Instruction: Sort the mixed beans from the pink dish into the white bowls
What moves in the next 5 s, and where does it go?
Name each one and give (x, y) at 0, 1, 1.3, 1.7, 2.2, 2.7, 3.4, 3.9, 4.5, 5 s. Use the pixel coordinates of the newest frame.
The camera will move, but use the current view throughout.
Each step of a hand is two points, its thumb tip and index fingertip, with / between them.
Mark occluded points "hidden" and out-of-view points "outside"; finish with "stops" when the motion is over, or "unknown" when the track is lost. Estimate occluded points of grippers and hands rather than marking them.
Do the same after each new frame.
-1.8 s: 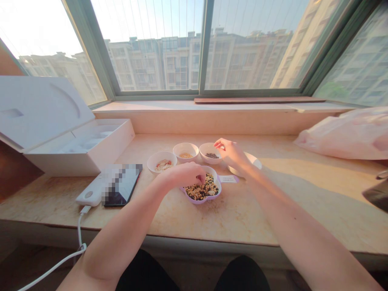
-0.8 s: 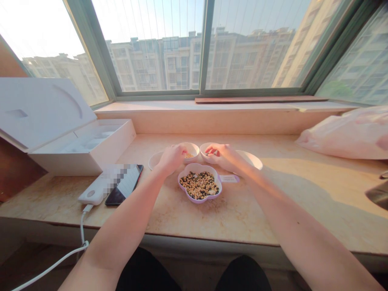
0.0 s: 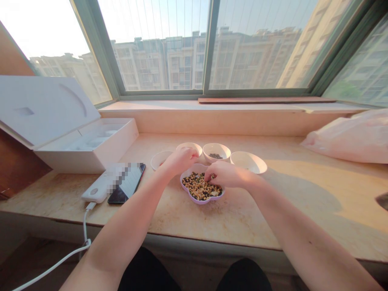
black bean: (206, 180) (211, 154) hidden hidden hidden hidden hidden hidden hidden hidden
yellow soybean: hidden hidden hidden (208, 180) (209, 179) (191, 149) hidden hidden hidden hidden
left hand: (194, 158)/(192, 165) (200, 177)/(202, 182) (203, 180)/(204, 184) (203, 182)/(204, 190) (202, 181)/(203, 186) (188, 152)/(191, 154) (189, 155)/(189, 160) stops
right hand: (213, 182)/(206, 186) (214, 152)/(215, 157) (219, 153)/(215, 155) (217, 153)/(214, 153) (217, 152)/(214, 153) (210, 156)/(209, 156) (212, 176)/(206, 179) (212, 179)/(206, 185) (204, 177)/(199, 184) (202, 181)/(197, 187)

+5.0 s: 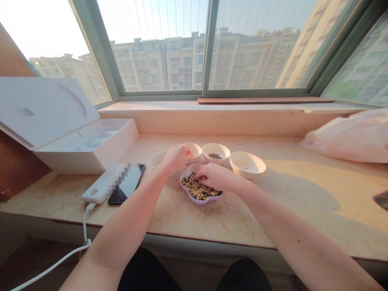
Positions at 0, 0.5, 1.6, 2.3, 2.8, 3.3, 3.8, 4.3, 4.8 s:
black bean: (195, 179) (197, 180) (219, 148) hidden hidden hidden hidden hidden hidden
yellow soybean: hidden hidden hidden (201, 185) (197, 156) (189, 152) hidden hidden hidden
black bean: hidden hidden hidden hidden hidden hidden (209, 190) (207, 190) (208, 157)
left hand: (188, 156)/(190, 160) (188, 156)/(189, 162) (193, 173)/(202, 178) (195, 186)/(199, 193) (199, 160)/(195, 165) (186, 153)/(188, 159) (188, 155)/(190, 158) (189, 155)/(191, 158) (194, 159)/(197, 163)
right hand: (202, 181)/(196, 187) (202, 181)/(199, 189) (219, 150)/(219, 154) (216, 152)/(215, 155) (214, 153)/(214, 156) (215, 183)/(212, 188) (218, 189)/(209, 195) (216, 192)/(210, 197) (210, 158)/(208, 159)

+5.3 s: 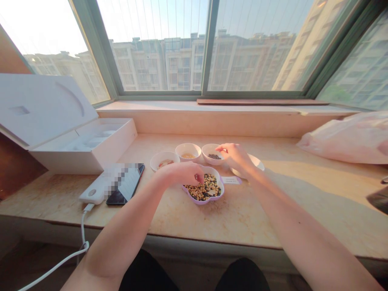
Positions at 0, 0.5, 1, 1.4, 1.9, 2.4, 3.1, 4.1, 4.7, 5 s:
yellow soybean: hidden (202, 188) (202, 167) (189, 152) hidden hidden hidden hidden hidden hidden
black bean: hidden hidden hidden hidden hidden (198, 190) (216, 149) hidden hidden hidden
yellow soybean: hidden hidden hidden hidden hidden hidden hidden (202, 187) (204, 179) (193, 150)
left hand: (195, 185)/(201, 189) (197, 189)/(204, 193) (198, 172)/(201, 174) (186, 154)/(188, 158) (188, 155)/(187, 161) (188, 156)/(188, 162) (196, 164)/(198, 170) (197, 188)/(200, 195) (197, 181)/(201, 184) (190, 152)/(193, 156)
right hand: (221, 152)/(215, 152) (218, 152)/(214, 153) (214, 153)/(211, 154) (205, 173)/(202, 176) (205, 193)/(199, 196) (202, 193)/(199, 196) (217, 151)/(215, 154) (217, 152)/(215, 152) (216, 152)/(215, 153) (208, 156)/(208, 157)

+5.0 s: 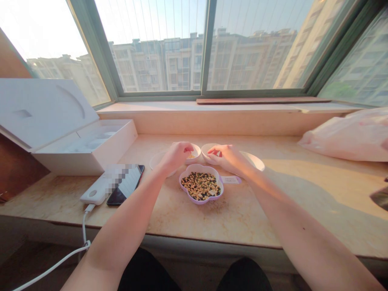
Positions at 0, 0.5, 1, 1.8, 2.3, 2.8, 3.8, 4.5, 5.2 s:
black bean: hidden hidden (199, 176) (199, 164) (212, 150) hidden hidden hidden hidden
left hand: (189, 152)/(193, 156) (184, 152)/(188, 152) (187, 153)/(191, 155) (187, 152)/(193, 153) (196, 166)/(201, 170) (201, 187)/(209, 189) (198, 181)/(208, 186) (197, 173)/(205, 176) (193, 161)/(201, 162)
right hand: (208, 156)/(207, 157) (208, 176)/(199, 181) (201, 179)/(201, 185) (198, 165)/(201, 173) (213, 151)/(213, 153) (217, 151)/(215, 151) (216, 151)/(214, 152) stops

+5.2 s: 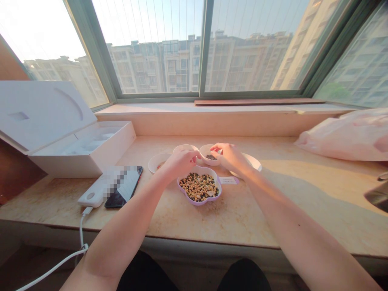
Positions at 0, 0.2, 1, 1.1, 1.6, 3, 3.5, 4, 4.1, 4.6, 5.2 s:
yellow soybean: hidden hidden hidden hidden (208, 181) (189, 150) hidden hidden hidden hidden hidden
left hand: (191, 162)/(199, 163) (194, 161)/(201, 161) (196, 168)/(203, 170) (197, 176)/(205, 180) (203, 180)/(207, 188) (186, 153)/(190, 153) (192, 164)/(192, 170) (194, 187)/(193, 188) (195, 188)/(196, 189) (193, 184)/(197, 188) (192, 174)/(196, 176)
right hand: (212, 152)/(210, 153) (206, 156)/(205, 159) (210, 153)/(209, 158) (215, 153)/(212, 157) (216, 153)/(213, 151) (201, 191)/(191, 190) (198, 189)/(194, 191) unknown

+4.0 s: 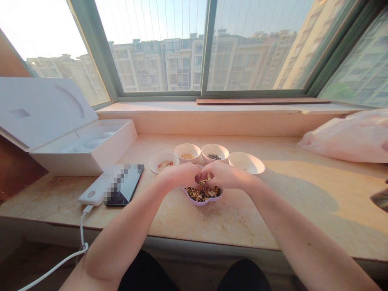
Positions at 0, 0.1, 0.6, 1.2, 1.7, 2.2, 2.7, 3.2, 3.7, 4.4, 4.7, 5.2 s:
left hand: (196, 187)/(194, 187) (196, 187)/(197, 189) (194, 184)/(198, 188) (193, 173)/(197, 176) (194, 173)/(197, 177) (194, 170)/(197, 173) (193, 168)/(194, 171) (192, 169)/(194, 172) (193, 170)/(195, 173) (193, 159)/(191, 164) stops

